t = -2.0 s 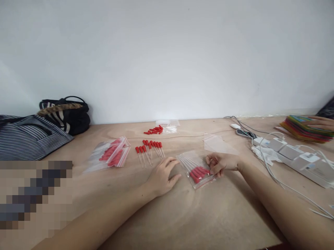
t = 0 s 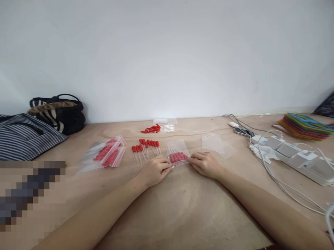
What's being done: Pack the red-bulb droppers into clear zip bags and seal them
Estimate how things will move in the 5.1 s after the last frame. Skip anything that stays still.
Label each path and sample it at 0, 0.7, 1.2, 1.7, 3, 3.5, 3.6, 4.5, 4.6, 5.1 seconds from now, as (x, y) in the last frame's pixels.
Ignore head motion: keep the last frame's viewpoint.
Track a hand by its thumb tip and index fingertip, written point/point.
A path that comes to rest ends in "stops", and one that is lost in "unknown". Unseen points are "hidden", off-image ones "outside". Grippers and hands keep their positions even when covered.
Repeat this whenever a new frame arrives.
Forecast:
left hand: (172, 167)/(174, 169) (175, 166)/(177, 161) (170, 161)/(172, 162) (171, 162)/(172, 163) (173, 161)/(175, 161) (171, 160)/(174, 161) (172, 161)/(174, 161) (173, 162)/(176, 163) (172, 162)/(175, 163) (174, 159)/(176, 158)
right hand: (192, 162)/(188, 163) (193, 159)/(192, 163) (190, 161)/(190, 162) (188, 162)/(187, 162) (182, 163)/(180, 164) (185, 162)/(182, 161) (183, 162)/(180, 161) (188, 163)/(185, 162) (193, 161)/(190, 161) (184, 159)/(181, 158)

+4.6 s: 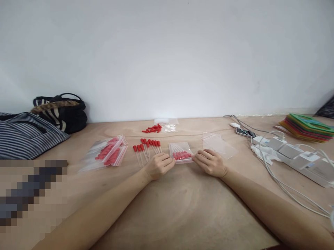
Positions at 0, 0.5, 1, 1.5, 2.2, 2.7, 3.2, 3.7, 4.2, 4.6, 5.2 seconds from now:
clear zip bag of red droppers: (181, 153) (178, 151) (184, 141) stops
clear zip bag: (220, 146) (220, 146) (220, 146) (213, 142) (190, 140) (150, 191) (147, 194) (146, 186) (147, 185) (147, 183) (147, 182)
left hand: (173, 162)/(176, 163) (175, 158)/(177, 158) (147, 170)/(153, 167) (146, 170)/(153, 168) (146, 169)/(152, 159) (155, 191)/(153, 199) (162, 211)/(166, 174) (161, 194)/(162, 170) (160, 191)/(161, 170) (162, 198)/(163, 168) (163, 199)/(164, 168)
right hand: (194, 161)/(191, 160) (186, 158)/(182, 158) (195, 145)/(193, 142) (211, 144)/(214, 145) (195, 145)/(193, 147) (174, 172)/(172, 174) (175, 186)/(174, 181) (174, 186)/(171, 184) (172, 191)/(167, 189) (177, 218)/(160, 200) (162, 149)/(164, 145)

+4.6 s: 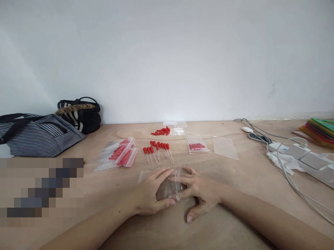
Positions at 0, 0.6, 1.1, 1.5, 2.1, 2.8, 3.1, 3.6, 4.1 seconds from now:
red-bulb dropper: (170, 152) (170, 152) (174, 153) (172, 149) (187, 164) (188, 172) (179, 187) (166, 191) (165, 190)
right hand: (189, 224)/(171, 204) (171, 151)/(173, 148) (168, 145)/(169, 147) (165, 153)/(168, 145) (179, 151)/(182, 150) (193, 162)/(194, 164) (186, 189)/(183, 179) (178, 182)/(182, 177) (168, 158)/(168, 150)

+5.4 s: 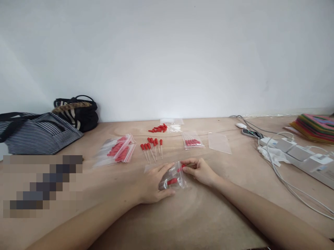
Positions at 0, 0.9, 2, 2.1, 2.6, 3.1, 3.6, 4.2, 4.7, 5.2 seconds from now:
red-bulb dropper: (180, 167) (167, 177) (166, 176) (166, 176) (167, 177) (163, 176) (163, 177) (163, 174) (163, 173) hidden
red-bulb dropper: (161, 149) (161, 149) (167, 153) (173, 151) (190, 161) (186, 162) (173, 176) (163, 178) (164, 177) hidden
red-bulb dropper: (158, 147) (158, 147) (158, 147) (158, 147) (158, 147) (158, 147) (158, 147) (158, 147) (158, 145) (172, 150)
red-bulb dropper: (156, 149) (156, 149) (156, 149) (156, 149) (156, 149) (156, 149) (156, 149) (156, 149) (155, 148) (170, 151)
left hand: (173, 192)/(174, 165) (165, 189)/(167, 168) (161, 191)/(166, 171) (161, 191)/(166, 171) (161, 190)/(165, 170) stops
right hand: (181, 169)/(180, 165) (177, 172)/(180, 169) (174, 147)/(170, 149) (181, 146)/(177, 148) (203, 157)/(194, 157) (200, 160)/(191, 160) (180, 177)/(177, 177) (175, 174)/(178, 167) (155, 148)/(161, 142) (173, 154)/(173, 152)

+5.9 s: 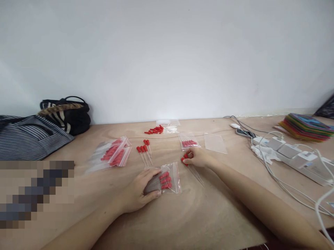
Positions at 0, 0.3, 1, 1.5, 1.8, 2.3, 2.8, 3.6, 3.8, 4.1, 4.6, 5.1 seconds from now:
red-bulb dropper: (191, 163) (192, 166) (183, 164) (179, 168) (172, 173) (163, 174) hidden hidden hidden hidden hidden hidden
red-bulb dropper: (189, 167) (190, 167) (186, 169) (186, 169) (186, 169) (187, 168) (189, 167) (187, 167) (188, 167) (183, 171) (175, 180) (173, 178)
right hand: (185, 162)/(187, 157) (186, 158)/(187, 153) (190, 154)/(189, 155) (186, 161)/(189, 161) (176, 171)/(177, 168) (175, 174)/(176, 168) (183, 164)/(182, 162) (193, 155)/(195, 153) (193, 155)/(194, 154) (187, 164)/(189, 163) (181, 181)/(180, 178) (179, 177)/(174, 176)

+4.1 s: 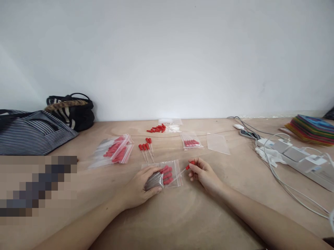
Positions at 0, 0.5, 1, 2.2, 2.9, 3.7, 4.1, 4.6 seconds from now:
clear zip bag: (164, 174) (162, 175) (163, 174) (163, 177) (162, 176) (181, 174) (173, 154) (172, 153)
red-bulb dropper: (184, 170) (177, 179) (174, 177) (165, 186) hidden hidden hidden hidden
left hand: (159, 187)/(163, 170) (160, 187)/(163, 170) (160, 187)/(163, 169) (160, 184)/(163, 170) (160, 185)/(164, 169) (172, 179)/(178, 169) (168, 169)/(169, 162) (168, 163)/(168, 167)
right hand: (188, 163)/(190, 163) (182, 179)/(181, 177) (180, 176)/(175, 174) (173, 189)/(172, 187) (169, 182)/(177, 185) (190, 176)/(196, 177) (182, 167)/(183, 155) (183, 162)/(178, 159)

